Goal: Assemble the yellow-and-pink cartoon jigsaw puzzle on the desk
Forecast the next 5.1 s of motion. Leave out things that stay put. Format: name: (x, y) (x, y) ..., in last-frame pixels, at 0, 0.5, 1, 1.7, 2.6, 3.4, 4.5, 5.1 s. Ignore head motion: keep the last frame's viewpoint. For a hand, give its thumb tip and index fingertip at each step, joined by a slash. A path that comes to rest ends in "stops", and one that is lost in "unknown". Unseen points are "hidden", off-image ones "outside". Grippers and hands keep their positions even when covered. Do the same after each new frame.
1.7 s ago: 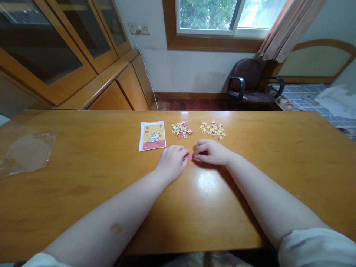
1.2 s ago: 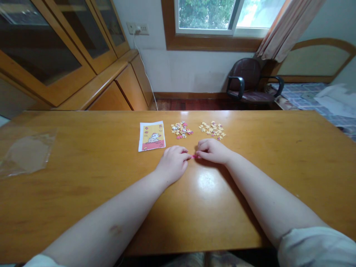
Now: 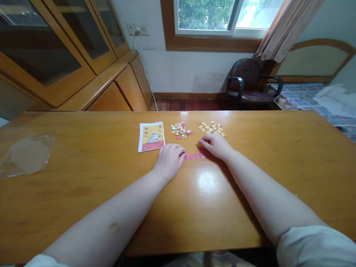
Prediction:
pink assembled puzzle section: (194, 156) (194, 156) (194, 156) (196, 162) (201, 169) stops
yellow puzzle piece: hidden hidden hidden hidden hidden (199, 137) (196, 153) (196, 153)
left hand: (185, 154)/(185, 156) (183, 158)/(189, 160) (185, 158)/(187, 149) (188, 163)/(190, 152) (195, 171)/(195, 160) (192, 164)/(194, 158) (191, 162)/(192, 157) (186, 157)/(188, 155)
right hand: (200, 142)/(201, 146) (199, 142)/(201, 147) (200, 141)/(203, 148) (199, 143)/(207, 151) (201, 138)/(203, 143) (204, 136)/(202, 135) (202, 139)/(201, 140) (195, 152)/(194, 150)

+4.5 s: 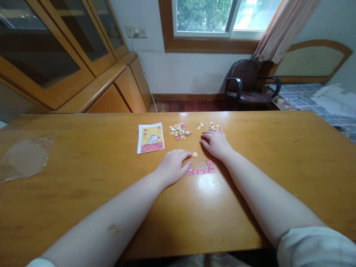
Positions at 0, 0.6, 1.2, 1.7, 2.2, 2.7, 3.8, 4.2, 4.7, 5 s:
yellow puzzle piece: (195, 154) (195, 154) (193, 155) (190, 157) (189, 156) (189, 154) (189, 159) stops
left hand: (190, 163)/(192, 158) (185, 158)/(187, 156) (186, 158)/(187, 157) (187, 158)/(187, 161) (187, 157)/(187, 160) (188, 157)/(186, 155) (191, 166)/(187, 149) stops
right hand: (201, 140)/(201, 141) (195, 153)/(194, 152) (195, 157)/(193, 158) (191, 156)/(189, 156) (190, 154)/(190, 155) (191, 152)/(192, 155) (188, 157)/(190, 158) stops

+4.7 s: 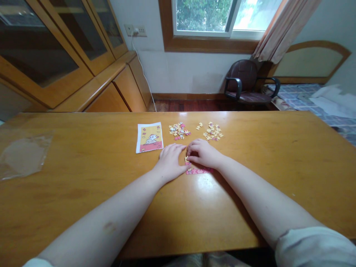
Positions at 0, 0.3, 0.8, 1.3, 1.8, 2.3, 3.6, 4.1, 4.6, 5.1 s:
pink assembled puzzle section: (199, 171) (199, 171) (199, 171) (198, 168) (194, 167) stops
yellow puzzle piece: hidden hidden hidden hidden hidden hidden hidden (215, 134) (203, 144) (201, 154)
left hand: (190, 166)/(186, 148) (189, 166)/(186, 148) (189, 166)/(185, 148) (186, 163)/(187, 153) (187, 163)/(193, 157) (213, 203)/(219, 187) (204, 192)/(210, 175) (204, 191)/(209, 175) stops
right hand: (187, 159)/(189, 158) (187, 160)/(188, 158) (187, 157)/(189, 156) (220, 130)/(214, 129) (219, 132)/(217, 131) (217, 133)/(216, 132) (218, 133)/(216, 134) (217, 134)/(214, 132) (201, 145)/(202, 144) (201, 156)/(201, 152)

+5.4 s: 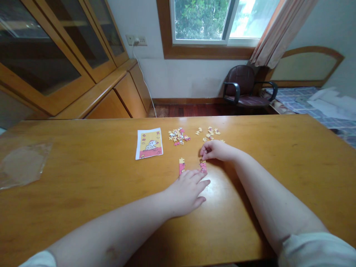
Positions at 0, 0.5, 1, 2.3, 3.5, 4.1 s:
pink assembled puzzle section: (193, 172) (193, 172) (193, 172) (196, 176) (203, 193) (203, 193)
yellow puzzle piece: (181, 161) (181, 161) (181, 161) (185, 164) hidden (190, 178)
yellow puzzle piece: (201, 159) (201, 159) (201, 160) (205, 164) (213, 178) (213, 178)
left hand: (205, 200)/(209, 183) (204, 200)/(209, 183) (204, 200)/(209, 183) (205, 204)/(211, 189) (197, 175)/(203, 171) (178, 128)/(179, 126)
right hand: (202, 161)/(201, 156) (202, 162)/(198, 157) (202, 162)/(199, 157) (217, 129)/(217, 135) (227, 125)/(224, 129) (223, 128)/(222, 132)

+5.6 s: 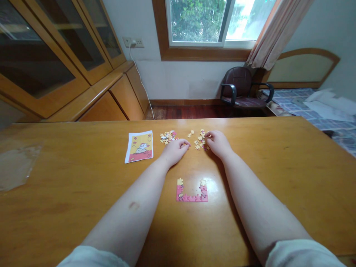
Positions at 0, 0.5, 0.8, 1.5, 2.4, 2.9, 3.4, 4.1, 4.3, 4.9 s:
yellow puzzle piece: hidden hidden hidden hidden hidden hidden (207, 136) (192, 140) (190, 141) (189, 143)
right hand: (209, 139)/(204, 138) (201, 141)/(201, 140) (216, 136)/(210, 134) (205, 136)/(202, 134) (207, 138)/(209, 139) (207, 139)/(208, 139) (207, 138)/(206, 138) (192, 140)/(194, 139) (191, 141)/(192, 140) (191, 146)/(190, 142)

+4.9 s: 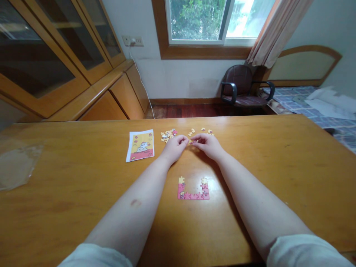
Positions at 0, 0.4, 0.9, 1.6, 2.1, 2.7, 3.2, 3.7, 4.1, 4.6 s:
yellow puzzle piece: (190, 142) (189, 143) (183, 151) stops
pile of yellow puzzle pieces: (205, 134) (205, 134) (205, 134) (205, 134) (205, 134) (204, 136) (204, 136) (206, 135) (212, 134) (214, 134)
left hand: (188, 141)/(188, 145) (185, 138)/(186, 141) (179, 135)/(181, 137) stops
right hand: (192, 144)/(191, 141) (190, 146)/(190, 144) (186, 153)/(184, 152) (184, 156)/(180, 157) (184, 159)/(180, 158) (193, 143)/(193, 136) (188, 151)/(184, 142) (190, 149)/(194, 136) (197, 142)/(202, 130) (201, 142)/(199, 144)

